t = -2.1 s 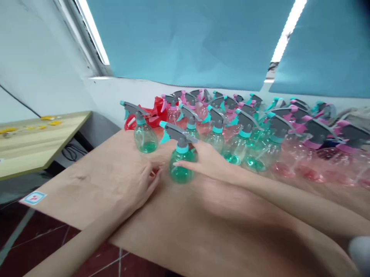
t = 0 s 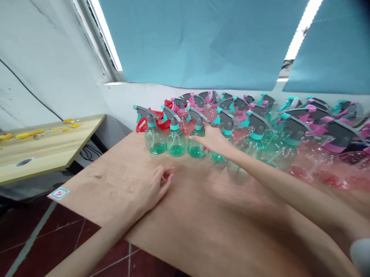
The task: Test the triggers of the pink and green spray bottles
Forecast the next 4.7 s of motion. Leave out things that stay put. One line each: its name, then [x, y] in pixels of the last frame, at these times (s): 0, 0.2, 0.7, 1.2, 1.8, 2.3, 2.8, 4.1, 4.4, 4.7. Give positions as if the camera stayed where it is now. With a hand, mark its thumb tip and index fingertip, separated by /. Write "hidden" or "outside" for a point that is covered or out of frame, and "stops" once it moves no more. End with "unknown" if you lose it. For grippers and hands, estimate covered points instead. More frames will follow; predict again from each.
green spray bottle: [197, 140] [198, 140] [205, 159] [274, 201] outside outside outside outside outside outside
left hand: [170, 176]/[173, 171] [172, 176]/[173, 172] [191, 181]/[182, 161] [281, 233]/[269, 181] outside/[344, 191] [303, 206]/[301, 182] [292, 203]/[287, 184] stops
right hand: [191, 137]/[198, 130] [192, 137]/[198, 131] [202, 159]/[208, 148] [296, 220]/[280, 183] outside/[366, 176] outside/[359, 161] [363, 179]/[365, 171] [366, 189]/[343, 162] outside/[348, 160] outside/[348, 162]

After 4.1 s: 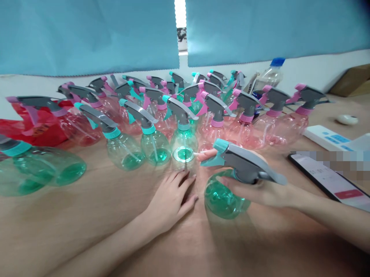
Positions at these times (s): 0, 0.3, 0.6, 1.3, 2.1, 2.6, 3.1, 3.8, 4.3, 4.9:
green spray bottle: [232, 189] [232, 183] stops
right hand: [223, 179]/[202, 159] [225, 173]/[203, 156] [226, 174]/[204, 159] [229, 173]/[214, 164] [224, 170]/[209, 163] [224, 170]/[206, 149] [225, 167]/[206, 159] [223, 169]/[202, 147] [227, 172]/[207, 161] [227, 170]/[221, 171]

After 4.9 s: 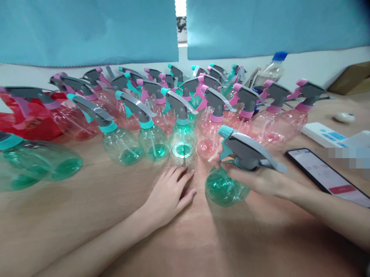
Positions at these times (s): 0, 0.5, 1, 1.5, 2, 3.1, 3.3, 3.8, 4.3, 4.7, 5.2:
right hand: [226, 165]/[220, 166] [223, 162]/[203, 146] [221, 162]/[201, 142] [222, 164]/[201, 142] [223, 166]/[201, 148] [227, 166]/[219, 165] [226, 167]/[209, 159] [223, 164]/[204, 148] [222, 162]/[203, 142] [222, 163]/[203, 145] [224, 164]/[203, 146]

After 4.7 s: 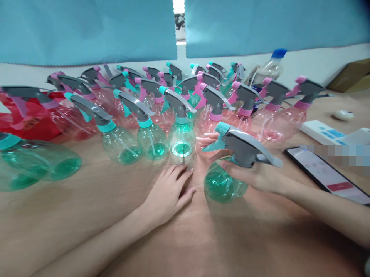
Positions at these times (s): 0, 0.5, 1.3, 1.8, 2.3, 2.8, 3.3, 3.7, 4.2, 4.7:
green spray bottle: [230, 174] [230, 174] [230, 173] [230, 172] [229, 174] [193, 188] [108, 202] [70, 189] [77, 172] [83, 158]
left hand: [194, 189]/[194, 172] [194, 189]/[194, 172] [193, 187]/[193, 171] [194, 187]/[194, 172] [195, 190]/[197, 172] [202, 218]/[188, 170] [123, 224]/[101, 183] [81, 212]/[55, 176] [52, 206]/[56, 187] [68, 205]/[78, 198]

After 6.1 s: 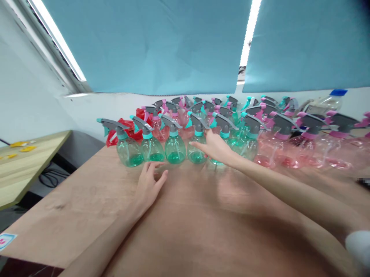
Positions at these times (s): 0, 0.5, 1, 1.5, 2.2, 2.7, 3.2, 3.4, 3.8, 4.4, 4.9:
green spray bottle: [197, 144] [198, 151] [226, 182] [287, 187] [296, 174] [302, 169] [305, 168] [307, 169] [302, 170] stops
left hand: [165, 171]/[164, 166] [168, 172]/[165, 166] [226, 203]/[215, 169] [292, 211]/[273, 173] [289, 197]/[277, 169] [266, 190]/[266, 176] [265, 189]/[264, 177] [264, 188]/[264, 177] stops
right hand: [191, 144]/[200, 136] [191, 150]/[201, 143] [221, 186]/[221, 166] [293, 191]/[277, 159] [293, 162]/[281, 145] [294, 162]/[278, 145] [303, 160]/[302, 158] [299, 162]/[294, 154] [290, 160]/[278, 143] [292, 160]/[277, 143] [293, 159]/[283, 151]

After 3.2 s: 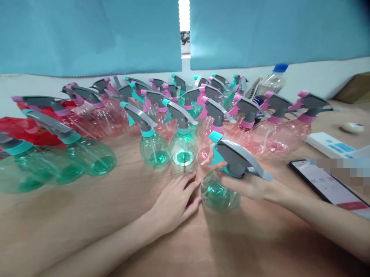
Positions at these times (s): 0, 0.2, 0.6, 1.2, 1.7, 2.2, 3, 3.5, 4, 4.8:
right hand: [222, 174]/[218, 173] [218, 176]/[209, 168] [211, 172]/[198, 152] [213, 172]/[197, 152] [212, 172]/[203, 163] [215, 173]/[209, 176] [216, 174]/[208, 176] [218, 175]/[201, 156] unknown

